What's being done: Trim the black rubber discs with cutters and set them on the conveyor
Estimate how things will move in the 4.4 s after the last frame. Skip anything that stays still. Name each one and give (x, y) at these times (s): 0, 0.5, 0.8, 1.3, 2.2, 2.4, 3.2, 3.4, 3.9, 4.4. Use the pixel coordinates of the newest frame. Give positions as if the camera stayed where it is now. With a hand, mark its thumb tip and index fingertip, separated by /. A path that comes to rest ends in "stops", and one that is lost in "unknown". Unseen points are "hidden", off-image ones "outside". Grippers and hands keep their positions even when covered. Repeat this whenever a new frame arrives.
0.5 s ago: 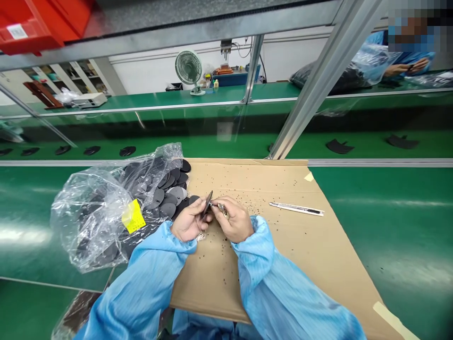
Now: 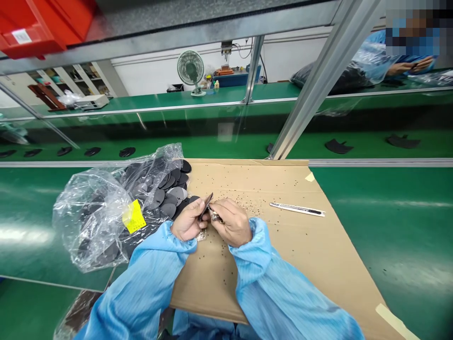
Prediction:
metal cutters with cream handles: (215, 214) (239, 199) (241, 201) (247, 200) (233, 198) (228, 203) (216, 211) (216, 211) (222, 207) (207, 225)
black disc with curved piece attached: (206, 206) (200, 185) (201, 143) (192, 152) stops
curved black piece with stem: (270, 148) (270, 148) (270, 148) (270, 148) (206, 194) (195, 204) (189, 198) (189, 198) (189, 197) (201, 196)
left hand: (207, 204)/(211, 198) (207, 182)/(202, 170) (207, 152)/(205, 139) (266, 152)/(268, 139) (202, 178)/(199, 174) (196, 189)/(193, 186) (195, 196)/(192, 185) (195, 196)/(191, 185) (197, 196)/(189, 186) (196, 194)/(195, 188)
right hand: (213, 215)/(204, 208) (231, 195)/(233, 196) (231, 197)/(237, 192) (238, 196)/(242, 194) (225, 197)/(227, 187) (220, 200)/(222, 187) (214, 211)/(209, 198) (218, 213)/(209, 199) (214, 208)/(211, 200) (203, 227)/(196, 216)

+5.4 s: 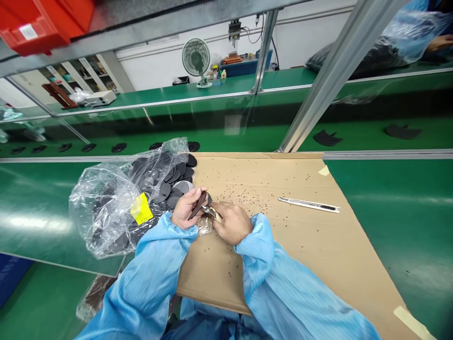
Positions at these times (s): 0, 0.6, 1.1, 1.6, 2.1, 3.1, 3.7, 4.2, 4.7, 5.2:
metal cutters with cream handles: (212, 212) (213, 215) (208, 207) (213, 209) (210, 212) (238, 196) (230, 199) (226, 207) (225, 204) (233, 197)
curved black piece with stem: (200, 203) (200, 205) (177, 198) (174, 196) (190, 190) (201, 190) (206, 197) (208, 204) (207, 199) (203, 193)
flat black rubber disc: (208, 199) (208, 199) (208, 199) (208, 199) (204, 199) (215, 193) (217, 199) (217, 206) (217, 203) (214, 195)
left hand: (204, 191)/(206, 190) (206, 190)/(207, 191) (188, 187)/(188, 186) (178, 181)/(186, 182) (184, 178)/(187, 180) (213, 196)/(210, 185) (213, 200)/(212, 196) (212, 209)/(211, 202) (211, 202)/(209, 197) (214, 197)/(211, 188)
right hand: (216, 217)/(209, 210) (219, 219)/(212, 214) (211, 209)/(204, 200) (215, 212)/(210, 206) (216, 214)/(207, 209) (224, 192)/(227, 195) (214, 203)/(217, 194) (209, 212)/(211, 206) (210, 209)/(214, 201) (221, 198)/(218, 195)

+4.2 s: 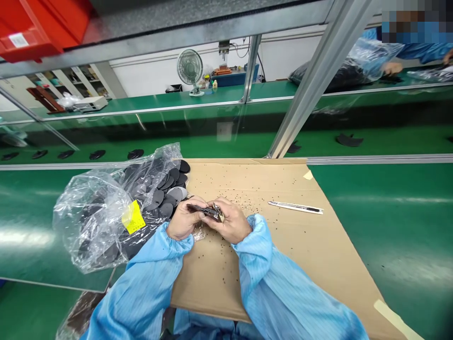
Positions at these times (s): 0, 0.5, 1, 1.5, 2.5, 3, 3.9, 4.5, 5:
metal cutters with cream handles: (219, 212) (218, 209) (225, 202) (221, 207) (225, 209) (220, 215) (247, 198) (254, 198) (242, 197)
curved black piece with stem: (201, 210) (198, 205) (196, 199) (196, 199) (206, 205) (208, 205) (200, 167) (196, 147) (196, 147)
flat black rubber disc: (210, 212) (208, 209) (207, 200) (204, 201) (206, 204) (209, 204) (200, 166) (196, 147) (196, 147)
curved black piece with stem: (293, 147) (293, 147) (293, 147) (293, 147) (293, 147) (293, 147) (293, 147) (275, 140) (262, 134)
left hand: (205, 214)/(204, 208) (204, 207)/(203, 203) (207, 203)/(204, 193) (204, 201)/(204, 196) (206, 201)/(210, 205) (207, 203)/(210, 209) (215, 151)/(213, 140) (271, 148)/(265, 136) (240, 143)/(238, 143)
right hand: (203, 217)/(204, 211) (203, 215)/(207, 206) (214, 203)/(211, 201) (210, 208)/(208, 200) (213, 209)/(209, 203) (214, 210)/(205, 207) (240, 193)/(237, 194) (251, 191)/(240, 194) (237, 191)/(237, 189)

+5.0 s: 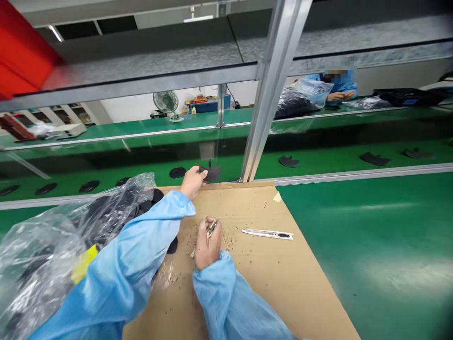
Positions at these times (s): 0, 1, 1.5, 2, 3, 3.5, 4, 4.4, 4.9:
metal cutters with cream handles: (210, 230) (184, 242) (183, 244) (188, 238) (180, 248) (173, 259) (173, 263) stops
curved black piece with stem: (210, 173) (142, 248) (142, 248) (143, 242) (147, 250) (144, 264) (148, 267) stops
left hand: (208, 171)/(207, 170) (157, 232)/(161, 222) (156, 231)/(161, 222) (158, 235)/(156, 218) (156, 230)/(162, 225) (160, 237)/(164, 233) (162, 242)/(168, 238) stops
right hand: (204, 223)/(206, 220) (175, 246)/(180, 229) (186, 246)/(177, 233) (184, 239)/(182, 228) (174, 250)/(172, 237) (167, 263)/(167, 250) (172, 268)/(169, 259) (174, 269)/(168, 259) (176, 270)/(171, 263)

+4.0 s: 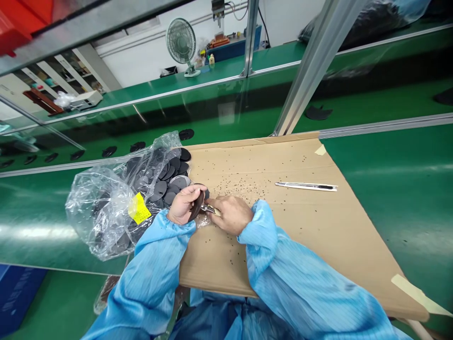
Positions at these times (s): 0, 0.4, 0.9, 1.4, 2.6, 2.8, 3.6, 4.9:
metal cutters with cream handles: (210, 209) (208, 209) (209, 210) (201, 197) (227, 187) (227, 188) (219, 202) (220, 202)
curved black piece with stem: (197, 204) (196, 204) (196, 204) (188, 174) (200, 188) (200, 188) (204, 201) (201, 197)
flat black rubber disc: (205, 195) (205, 195) (205, 195) (199, 195) (210, 188) (210, 189) (211, 203) (211, 201)
left hand: (200, 190)/(204, 188) (199, 190)/(203, 189) (200, 190)/(203, 189) (182, 176)/(181, 173) (208, 190)/(202, 181) (208, 191)/(205, 183) (207, 207)/(206, 201) (206, 203)/(204, 195)
right hand: (210, 212)/(206, 206) (213, 212)/(205, 206) (214, 214)/(207, 209) (208, 198)/(199, 191) (214, 189)/(219, 190) (214, 189)/(218, 190) (202, 213)/(199, 190) (202, 212)/(203, 186)

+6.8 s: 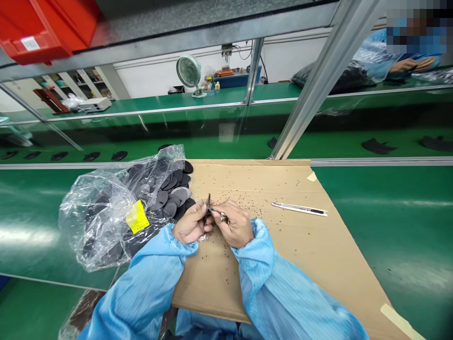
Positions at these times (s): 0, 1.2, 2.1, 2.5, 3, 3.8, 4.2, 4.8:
metal cutters with cream handles: (223, 217) (241, 202) (240, 199) (240, 197) (229, 200) (218, 201) (217, 203) (221, 202)
curved black piece with stem: (207, 208) (199, 144) (200, 149) stops
flat black rubber disc: (208, 207) (199, 144) (200, 149) stops
curved black piece with stem: (272, 143) (272, 143) (275, 139) (240, 140) (201, 192) (197, 192) (197, 193) (195, 189)
left hand: (207, 206)/(212, 203) (205, 147)/(207, 141) (273, 146)/(272, 146) (238, 144)/(232, 139) (202, 191)/(200, 183) (198, 190)/(199, 184) (196, 191)/(197, 184) (195, 190)/(193, 185)
right hand: (215, 212)/(207, 211) (233, 194)/(239, 190) unknown

